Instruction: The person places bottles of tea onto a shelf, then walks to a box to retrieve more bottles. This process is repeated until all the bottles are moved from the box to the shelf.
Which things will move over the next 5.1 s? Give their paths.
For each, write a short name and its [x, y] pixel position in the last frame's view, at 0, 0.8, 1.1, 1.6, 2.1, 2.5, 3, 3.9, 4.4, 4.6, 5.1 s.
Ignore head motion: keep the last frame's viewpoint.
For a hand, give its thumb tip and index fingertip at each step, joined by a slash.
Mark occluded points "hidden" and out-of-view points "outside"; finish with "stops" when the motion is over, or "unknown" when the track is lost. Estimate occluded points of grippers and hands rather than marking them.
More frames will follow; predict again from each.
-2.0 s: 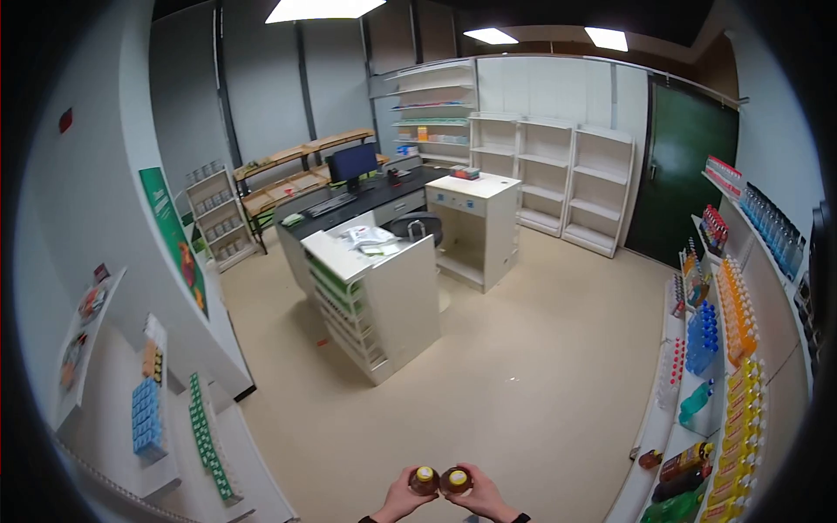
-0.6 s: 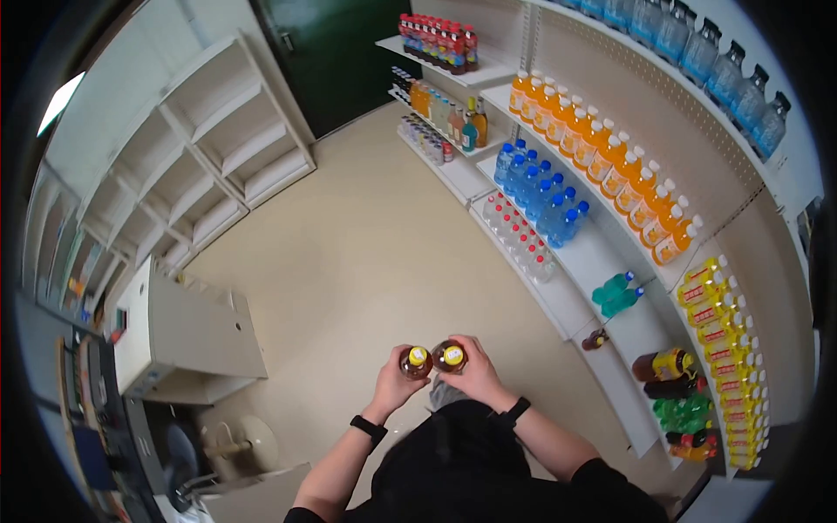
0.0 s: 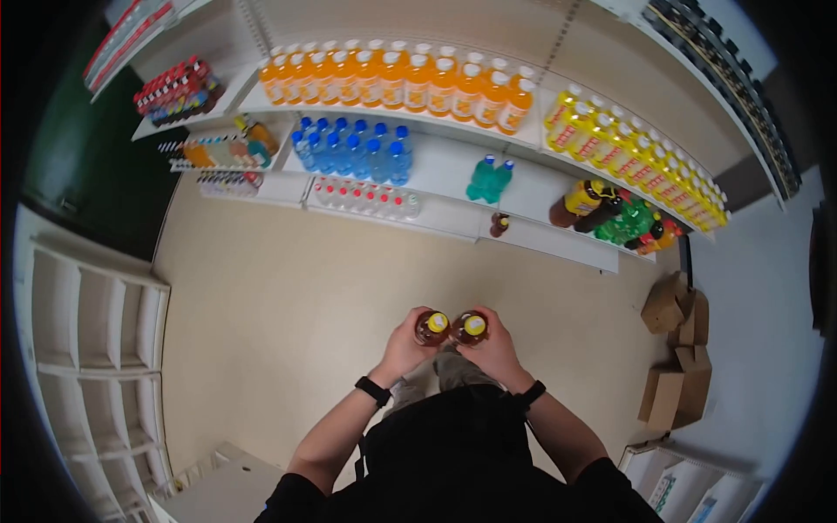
yellow-capped tea bottle: [471, 327] [531, 246] [516, 222] [513, 221] [510, 223] [510, 223] [510, 223] [510, 223] [510, 223] hidden hidden
yellow-capped tea bottle: [433, 327] [521, 253] [515, 250] [513, 245] [517, 235] stops
left hand: [442, 345]/[431, 312] [520, 267]/[517, 250] [514, 263]/[511, 247] [512, 258]/[507, 242] [517, 248]/[508, 231] [510, 250]/[508, 241] [514, 254]/[514, 248] [445, 365]/[442, 360] [517, 364]/[514, 361] [558, 372]/[554, 369] [632, 364]/[626, 362]
right hand: [460, 345]/[474, 310] [526, 248]/[535, 236] [513, 226]/[517, 220] [512, 226]/[515, 215] [512, 245]/[517, 234] [508, 240]/[517, 230] [507, 239]/[518, 229] [593, 424]/[607, 419] [566, 488]/[572, 493] [587, 487]/[591, 491] [620, 470]/[619, 475]

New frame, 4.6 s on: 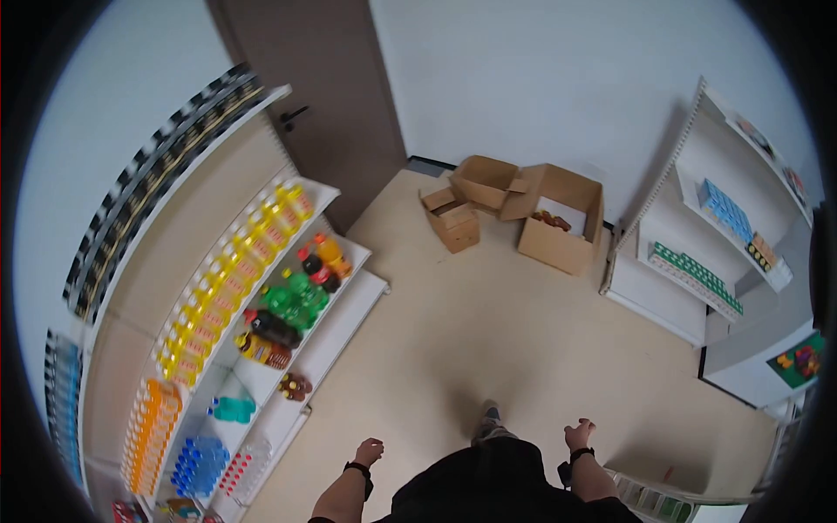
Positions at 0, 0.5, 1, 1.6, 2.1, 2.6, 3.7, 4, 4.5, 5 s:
yellow-capped tea bottle: hidden hidden [580, 241] [580, 241] [579, 238] [570, 216] [545, 224] [546, 226] [534, 194] [514, 146]
yellow-capped tea bottle: [561, 224] [561, 224] [561, 224] [561, 224] [561, 224] [561, 224] [561, 224] [558, 224] [549, 198] [532, 158]
left hand: [381, 446]/[382, 444] [423, 353]/[423, 355] [458, 231]/[458, 238] [491, 196]/[489, 200] [550, 201]/[552, 202] [554, 209]/[556, 204] [549, 218]/[542, 216] [549, 219]/[540, 219] [552, 189]/[541, 192] [528, 142]/[511, 142]
right hand: [567, 430]/[581, 421] [581, 368]/[592, 364] [598, 312]/[608, 314] [594, 232]/[598, 230] [582, 235]/[584, 233] [568, 212]/[570, 210] [564, 230]/[568, 224] [560, 229]/[563, 223] [558, 192]/[561, 191] [535, 157]/[527, 160]

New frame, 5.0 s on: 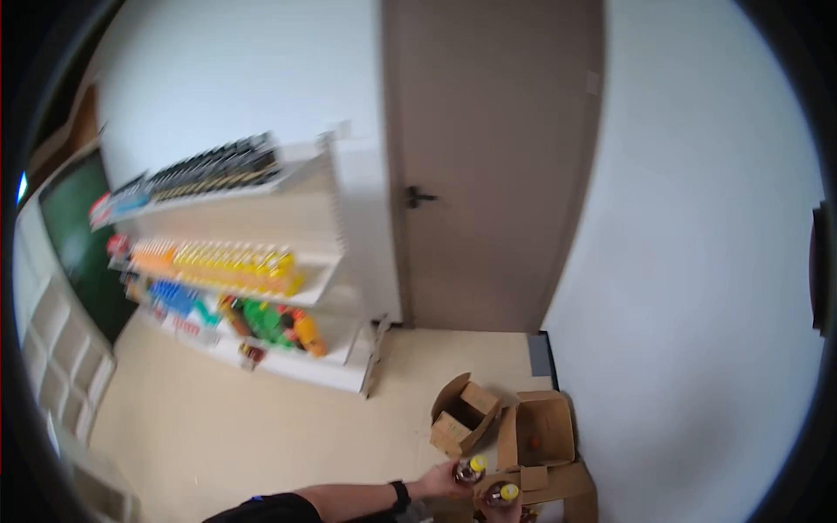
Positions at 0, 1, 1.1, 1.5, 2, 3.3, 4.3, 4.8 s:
yellow-capped tea bottle: [468, 471] [177, 421] [173, 410] [172, 375] [228, 367] [261, 361] stops
yellow-capped tea bottle: [502, 496] [183, 413] [179, 401] [184, 368] [252, 355] [260, 351] stops
left hand: [473, 491]/[473, 464] [182, 430]/[176, 415] [177, 418]/[172, 405] [176, 382]/[172, 374] [231, 372]/[229, 367] [258, 369]/[258, 361] [258, 370]/[259, 366] [188, 376]/[191, 375]
right hand: [500, 499]/[503, 489] [189, 426]/[184, 404] [183, 414]/[182, 394] [183, 378]/[189, 367] [251, 361]/[257, 353] [259, 366]/[265, 361] [264, 368]/[269, 360] [247, 380]/[251, 373]

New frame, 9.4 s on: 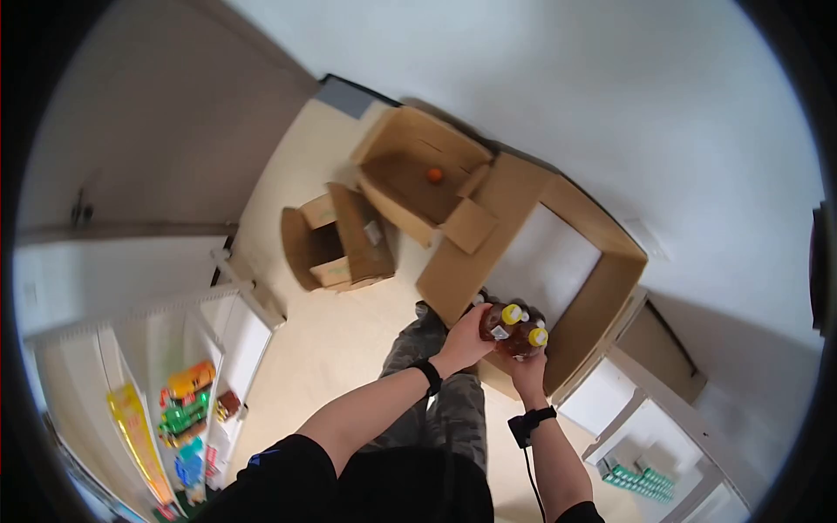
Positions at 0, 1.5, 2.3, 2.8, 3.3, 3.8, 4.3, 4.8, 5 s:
yellow-capped tea bottle: [501, 322] [243, 453] [238, 416] [232, 405] [235, 399] [232, 402] [232, 402] hidden hidden
yellow-capped tea bottle: [527, 339] [230, 429] [226, 392] [226, 392] [226, 392] [226, 392] hidden hidden hidden
left hand: [496, 341]/[490, 307] [242, 455]/[239, 456] [241, 416]/[237, 416] [239, 413]/[233, 412] [244, 416]/[241, 413] [249, 443]/[244, 440] [271, 489]/[268, 483] [322, 486]/[321, 477] [357, 481]/[358, 471]
right hand: [501, 349]/[522, 329] [236, 435]/[228, 425] [239, 394]/[228, 389] [240, 404]/[236, 397] [243, 403]/[235, 393] [245, 415]/[239, 410] [288, 453]/[281, 444] [438, 488]/[447, 481] [496, 491]/[510, 485]

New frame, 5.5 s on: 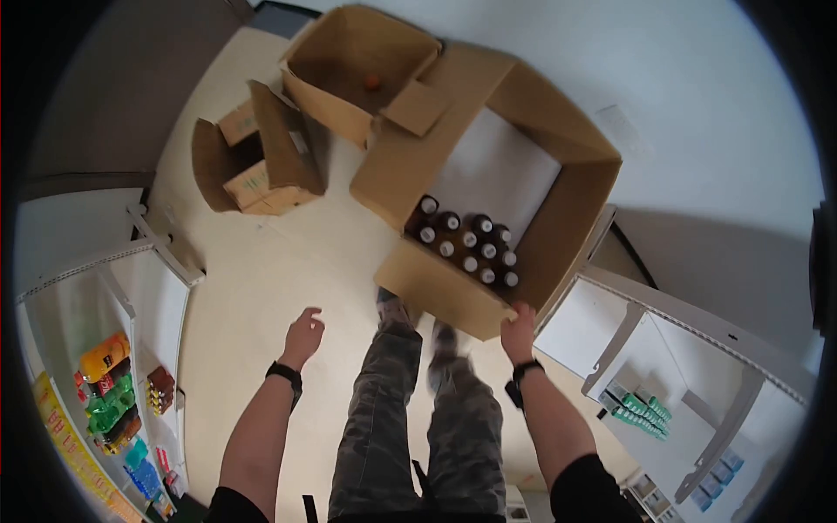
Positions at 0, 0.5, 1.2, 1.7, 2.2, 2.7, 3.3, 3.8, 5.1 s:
white-capped dark tea bottle: [481, 226] [481, 226] [481, 226] [480, 227] [496, 243] [500, 309] [395, 330] [298, 454] [182, 383]
white-capped dark tea bottle: [501, 235] [501, 235] [501, 235] [498, 235] [496, 234] [493, 234] [495, 244] [278, 446] [156, 373]
left hand: [320, 324]/[317, 309] [420, 309]/[420, 301] [440, 278]/[440, 270] [454, 280]/[449, 266] [462, 266]/[465, 228] [486, 294]/[483, 261] [375, 370]/[341, 347] [277, 495]/[253, 486] [175, 404]/[168, 402]
right hand: [508, 323]/[515, 307] [484, 257]/[487, 239] [466, 243]/[467, 228] [476, 235]/[479, 217] [491, 250]/[497, 234] [497, 239]/[503, 228] [499, 258]/[507, 242] [276, 466]/[265, 456] [154, 379]/[152, 374]

